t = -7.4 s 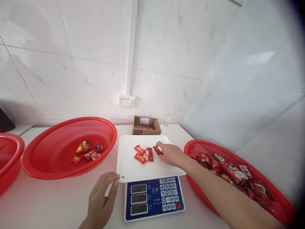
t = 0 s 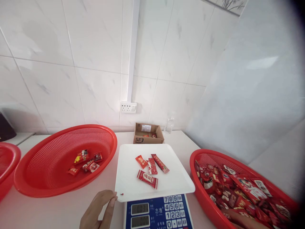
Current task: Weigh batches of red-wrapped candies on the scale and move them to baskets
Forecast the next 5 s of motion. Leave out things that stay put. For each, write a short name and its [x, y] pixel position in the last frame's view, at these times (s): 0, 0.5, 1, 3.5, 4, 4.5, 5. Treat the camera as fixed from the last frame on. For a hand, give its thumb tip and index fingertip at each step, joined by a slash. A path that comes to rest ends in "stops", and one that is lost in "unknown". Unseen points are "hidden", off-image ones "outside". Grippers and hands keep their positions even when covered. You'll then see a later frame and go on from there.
dark red candy: hidden hidden hidden [254, 221] [175, 180] [164, 179] [160, 172]
flat red packet with white edges: hidden [226, 201] [190, 180] hidden hidden hidden hidden

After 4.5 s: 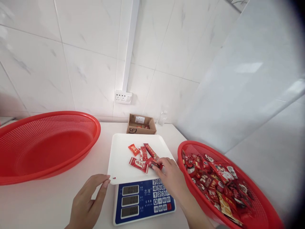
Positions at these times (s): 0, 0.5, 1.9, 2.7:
small red patterned candy: [143, 153] [143, 153] hidden [141, 147]
dark red candy: [154, 164] [151, 159] hidden hidden
right hand: [156, 165]/[156, 164] [150, 159]/[152, 161] [139, 151]/[132, 150] [144, 154]/[140, 148]

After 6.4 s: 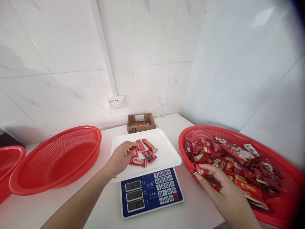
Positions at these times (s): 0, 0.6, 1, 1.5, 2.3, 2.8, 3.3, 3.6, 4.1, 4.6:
red candy with white characters and gold end: [132, 151] [140, 154] [138, 153] [136, 150] hidden hidden hidden hidden hidden [135, 154]
left hand: [132, 151]/[138, 148] [132, 135]/[134, 130] [135, 147]/[136, 148] [140, 151]/[140, 141] [158, 163]/[153, 146] [150, 147]/[150, 144] [151, 145]/[148, 142] [153, 147]/[152, 140] [155, 152]/[153, 142] [141, 165]/[138, 148]

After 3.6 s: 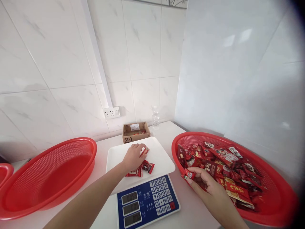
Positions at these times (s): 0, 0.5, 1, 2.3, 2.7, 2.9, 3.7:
left hand: [147, 155]/[146, 148] [150, 160]/[147, 150] [136, 174]/[133, 157] [114, 158]/[102, 139] [115, 157]/[99, 137] [111, 154]/[89, 134] [130, 179]/[131, 173]

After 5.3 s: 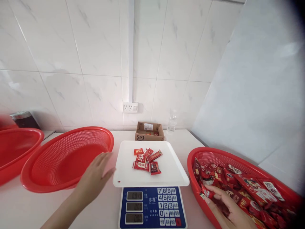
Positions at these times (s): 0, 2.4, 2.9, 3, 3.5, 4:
long red candy bar: [155, 156] [126, 145] hidden hidden hidden hidden
small red and silver candy: [206, 193] hidden hidden hidden [175, 176] [141, 154]
left hand: [113, 167]/[111, 154] [127, 136]/[127, 138] [90, 150]/[86, 140] [85, 144]/[82, 135] [108, 183]/[105, 166] [113, 186]/[110, 171]

